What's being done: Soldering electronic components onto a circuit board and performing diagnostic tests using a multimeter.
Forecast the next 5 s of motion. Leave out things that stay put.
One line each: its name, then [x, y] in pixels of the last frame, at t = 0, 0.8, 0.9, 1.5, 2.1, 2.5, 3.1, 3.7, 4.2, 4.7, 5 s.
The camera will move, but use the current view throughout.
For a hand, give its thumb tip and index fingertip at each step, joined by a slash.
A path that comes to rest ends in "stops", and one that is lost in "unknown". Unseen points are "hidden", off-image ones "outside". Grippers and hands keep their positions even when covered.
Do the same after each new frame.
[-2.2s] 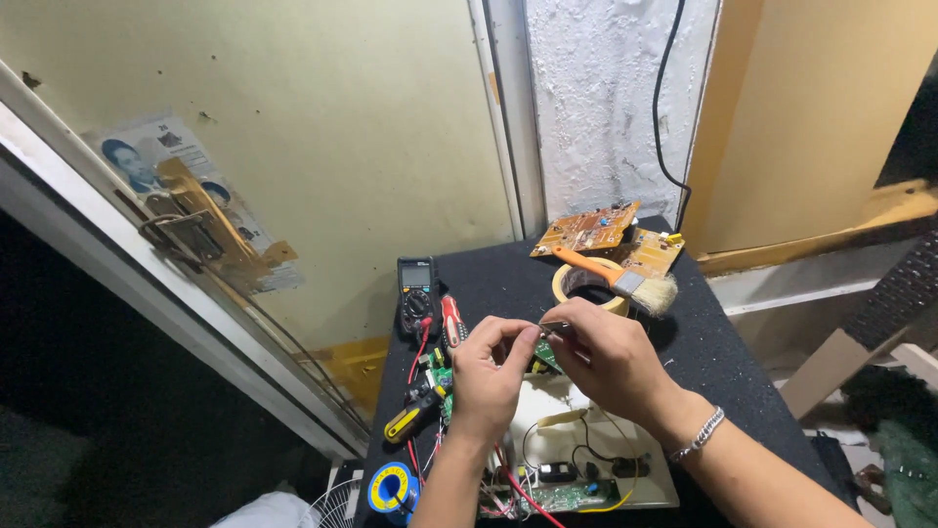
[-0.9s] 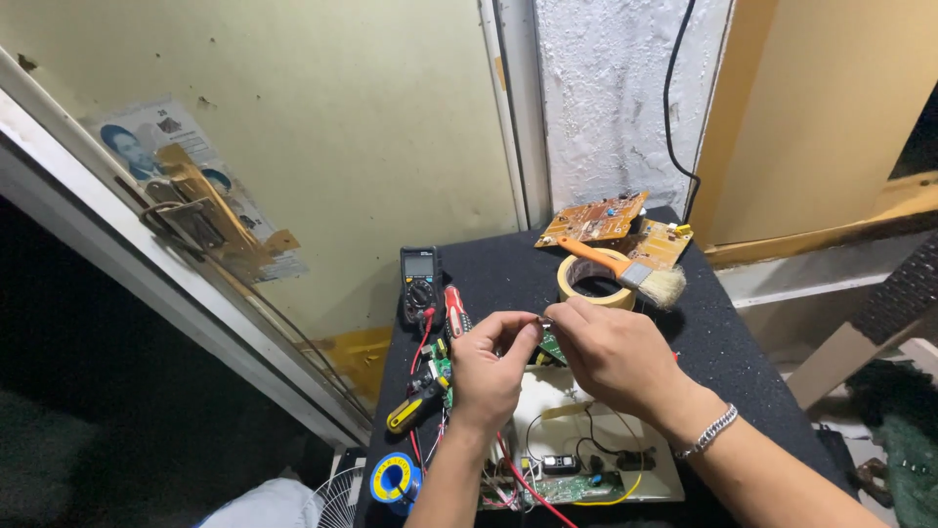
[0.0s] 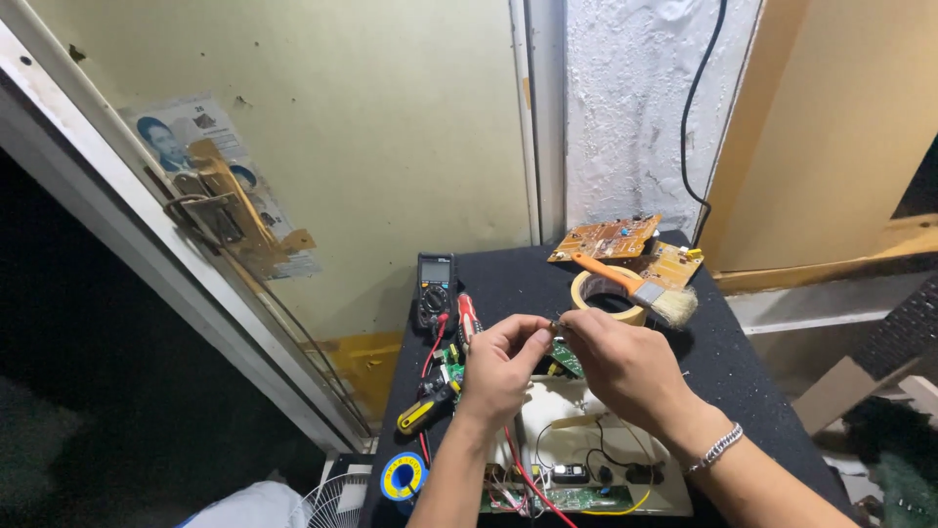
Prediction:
red multimeter probe with lead: [517, 461] [517, 461] [517, 461] [517, 461] [517, 461] [517, 461] [517, 461] [517, 461] [517, 461] [545, 424] [558, 399]
small metal clipper: [558, 326] [569, 320] [568, 323] [560, 328] [566, 321] [582, 305] hidden hidden hidden hidden hidden
tiny electronic component: [551, 326] [557, 333] [557, 331] [553, 330] [557, 331] [566, 339] [525, 318] hidden hidden hidden hidden
left hand: [550, 334]/[557, 329] [557, 335]/[558, 328] [557, 336]/[558, 328] [558, 339]/[560, 334] [556, 333]/[561, 330] [562, 337]/[569, 342] [521, 321]/[529, 316] [539, 404]/[539, 403] outside [519, 382]/[506, 378] [535, 364]/[523, 355]
right hand: [571, 334]/[562, 328] [580, 328]/[562, 314] [577, 330]/[561, 320] [579, 327]/[566, 320] [580, 327]/[566, 321] [592, 316]/[584, 307] [610, 327]/[614, 313] [603, 315]/[599, 305] [544, 426]/[507, 436] [572, 437]/[555, 415] [607, 432]/[585, 417]

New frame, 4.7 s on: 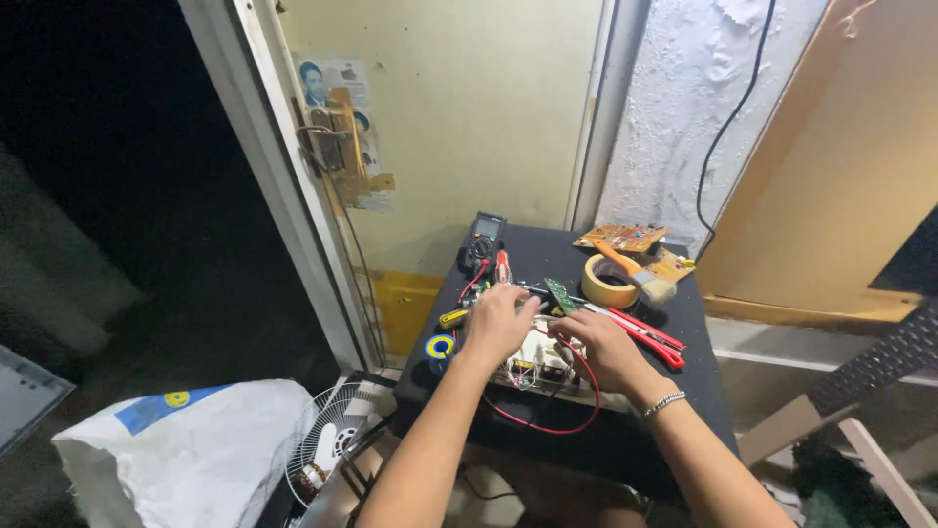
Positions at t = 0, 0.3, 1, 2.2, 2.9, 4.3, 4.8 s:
red multimeter probe with lead: [545, 333] [555, 337] [472, 316] [509, 320] stops
black multimeter probe with lead: hidden hidden [541, 306] [590, 312] [585, 321] stops
left hand: [535, 303]/[525, 303] [544, 312]/[536, 305] [463, 330]/[480, 323] [508, 325]/[513, 321] [515, 322]/[519, 317] stops
right hand: [560, 354]/[552, 337] [585, 358]/[572, 344] [542, 346]/[537, 313] [572, 309]/[568, 301] [569, 321]/[565, 316] stops

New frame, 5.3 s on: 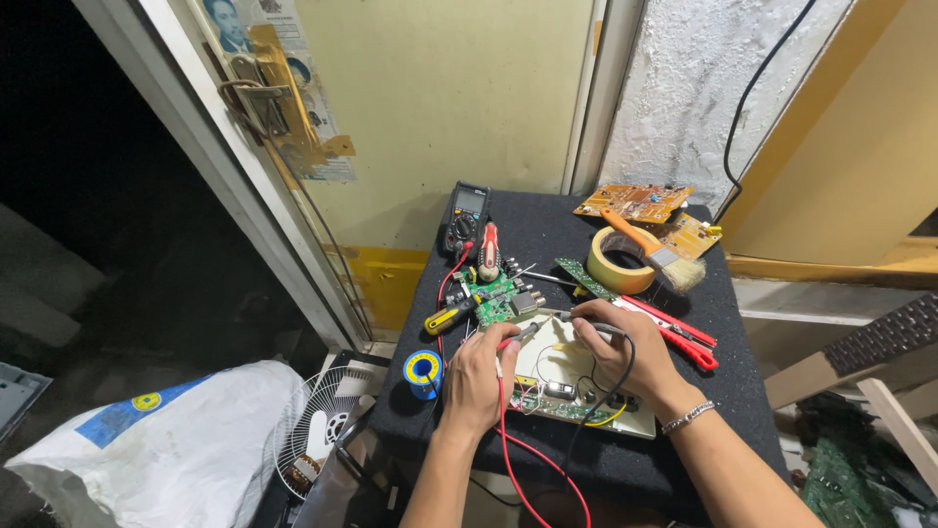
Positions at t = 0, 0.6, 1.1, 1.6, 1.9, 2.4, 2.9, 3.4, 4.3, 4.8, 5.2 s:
red multimeter probe with lead: [511, 339] [515, 339] [537, 325] [561, 294] [560, 293] [565, 291] [558, 290] [574, 296] [498, 333] [505, 341] [504, 340]
black multimeter probe with lead: [595, 324] [594, 324] [601, 322] [584, 277] [583, 280] [589, 280] [586, 284] [598, 283] [635, 325] [605, 329] [603, 326]
left hand: [514, 343]/[519, 334] [514, 344]/[519, 335] [542, 333]/[550, 318] [450, 205]/[442, 187] [452, 209]/[450, 197] [453, 213]/[443, 204] [407, 198]/[410, 196] [463, 327]/[464, 308] [517, 332]/[519, 321] [514, 342]/[522, 331] [513, 343]/[523, 332]
right hand: [578, 320]/[571, 313] [577, 319]/[570, 313] [585, 320]/[571, 298] [582, 308]/[573, 292] [580, 307]/[569, 292] [585, 305]/[573, 295] [582, 307]/[570, 295] [582, 305]/[575, 294] [598, 320]/[596, 307] [582, 328]/[574, 316] [575, 328]/[569, 319]

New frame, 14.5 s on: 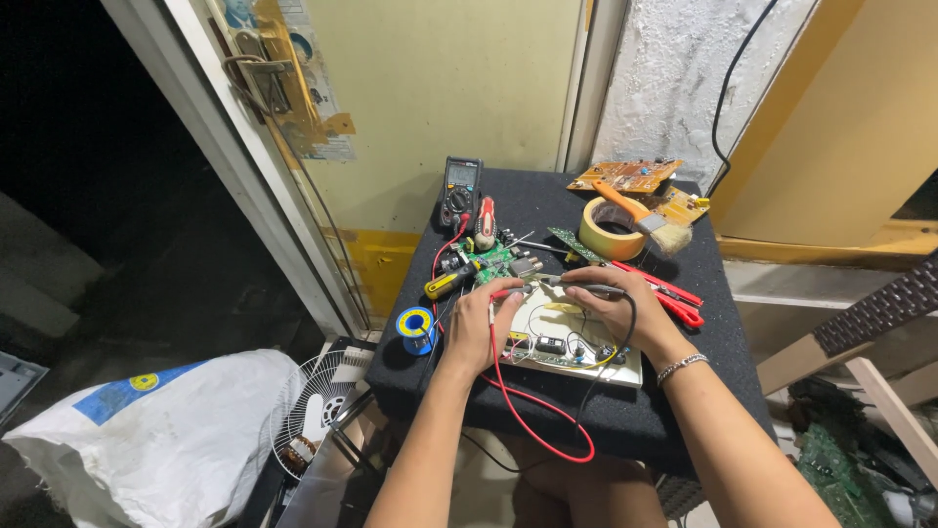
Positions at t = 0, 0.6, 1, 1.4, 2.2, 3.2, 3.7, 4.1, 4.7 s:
red multimeter probe with lead: [506, 293] [506, 290] [508, 293] [492, 285] [481, 288] stops
black multimeter probe with lead: [589, 285] [590, 286] [596, 290] [595, 282] [565, 280] [576, 296] stops
flat green circuit board: [575, 245] [575, 245] [575, 245] [575, 245] [552, 233] [547, 236] [547, 238] stops
left hand: [514, 295]/[523, 286] [509, 292]/[520, 279] [515, 296]/[525, 282] [498, 287]/[506, 274] [485, 281]/[494, 267] [497, 287]/[502, 275] stops
right hand: [567, 292]/[560, 277] [568, 291]/[561, 276] [572, 290]/[565, 280] [579, 290]/[563, 266] [532, 280]/[548, 275] [558, 272]/[553, 270] [555, 266]/[550, 267] [557, 279]/[558, 282] [559, 285]/[555, 287]

